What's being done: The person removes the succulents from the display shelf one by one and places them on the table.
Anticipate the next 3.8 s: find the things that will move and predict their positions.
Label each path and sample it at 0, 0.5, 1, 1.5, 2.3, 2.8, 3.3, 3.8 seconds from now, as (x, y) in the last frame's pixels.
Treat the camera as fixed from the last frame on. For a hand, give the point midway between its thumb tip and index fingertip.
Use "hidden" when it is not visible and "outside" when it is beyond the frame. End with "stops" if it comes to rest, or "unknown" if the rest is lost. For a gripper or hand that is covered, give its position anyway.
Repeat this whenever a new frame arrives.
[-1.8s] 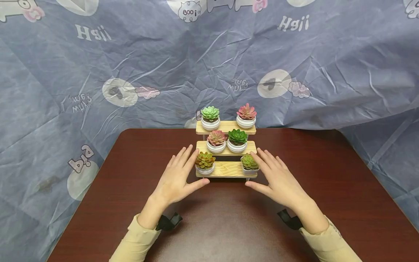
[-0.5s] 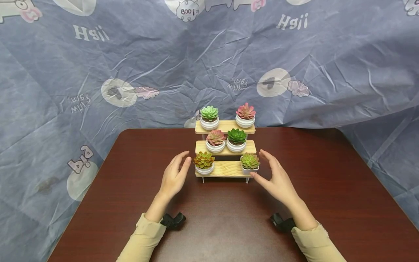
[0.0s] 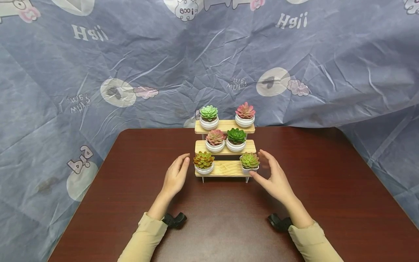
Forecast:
light green succulent in square white pot: (249, 163) (249, 163) (249, 163) (249, 163) (249, 163) (249, 164) (247, 164) (240, 167)
left hand: (194, 156) (196, 158) (196, 157) (198, 159) (201, 163) stops
right hand: (260, 162) (260, 162) (259, 162) (258, 162) (257, 163) (255, 165) (253, 166) (247, 169)

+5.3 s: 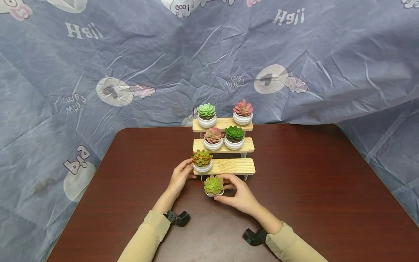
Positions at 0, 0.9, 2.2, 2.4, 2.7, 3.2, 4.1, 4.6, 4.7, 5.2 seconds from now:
right hand: (220, 188) (219, 194) (224, 184) (226, 179) (225, 173) (221, 168) (215, 164) (211, 163) stops

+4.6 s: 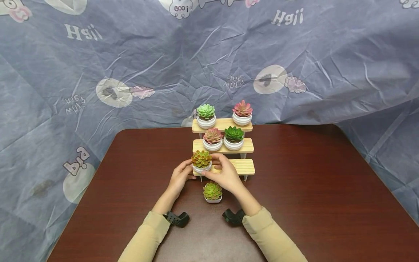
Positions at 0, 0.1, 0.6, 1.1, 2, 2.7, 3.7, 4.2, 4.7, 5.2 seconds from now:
yellow-orange succulent in round white pot: (202, 162) (202, 162) (202, 161) (203, 161) (213, 167) (223, 174) (235, 182) (236, 187) stops
right hand: (210, 164) (210, 164) (208, 164) (210, 164) (219, 170) (229, 177) (241, 186) (242, 190) stops

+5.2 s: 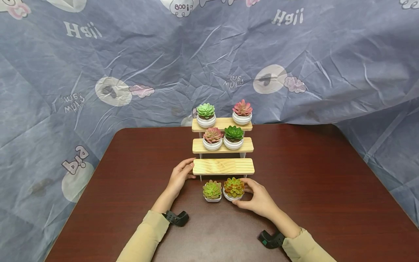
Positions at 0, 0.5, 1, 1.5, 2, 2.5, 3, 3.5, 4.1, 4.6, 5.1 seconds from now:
right hand: (240, 192) (240, 191) (242, 188) (241, 179) (242, 166) (243, 153) (245, 146) (245, 142) (243, 140) (241, 139) (240, 140)

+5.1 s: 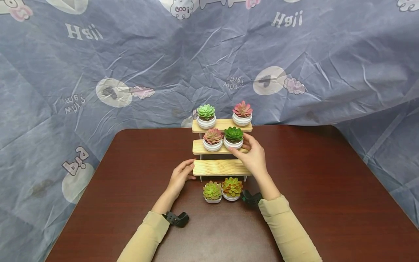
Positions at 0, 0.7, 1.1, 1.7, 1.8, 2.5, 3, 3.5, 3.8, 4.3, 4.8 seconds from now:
dark green succulent in round white pot: (234, 138) (237, 140) (240, 143) (244, 151) (245, 153) (252, 164) (256, 173) (256, 180) (256, 184) (254, 188) (254, 189)
right hand: (240, 141) (243, 143) (246, 146) (250, 154) (251, 156) (259, 168) (264, 177) (263, 183) (262, 186) (259, 191) (259, 192)

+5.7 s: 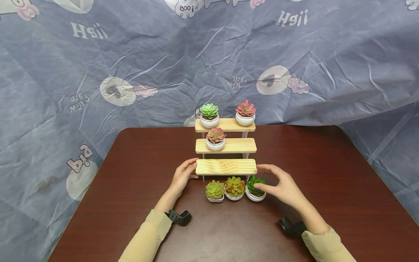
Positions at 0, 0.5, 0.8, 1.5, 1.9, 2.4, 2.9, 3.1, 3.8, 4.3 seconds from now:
pink-green succulent in round white pot: (215, 139) (215, 139) (215, 139) (215, 139) (215, 139) (215, 139) (217, 141) (218, 142) (230, 148) (241, 154)
right hand: (261, 177) (253, 160) (246, 153) (231, 142) (224, 142) (221, 140) (223, 142) (224, 144) (236, 149) (247, 155)

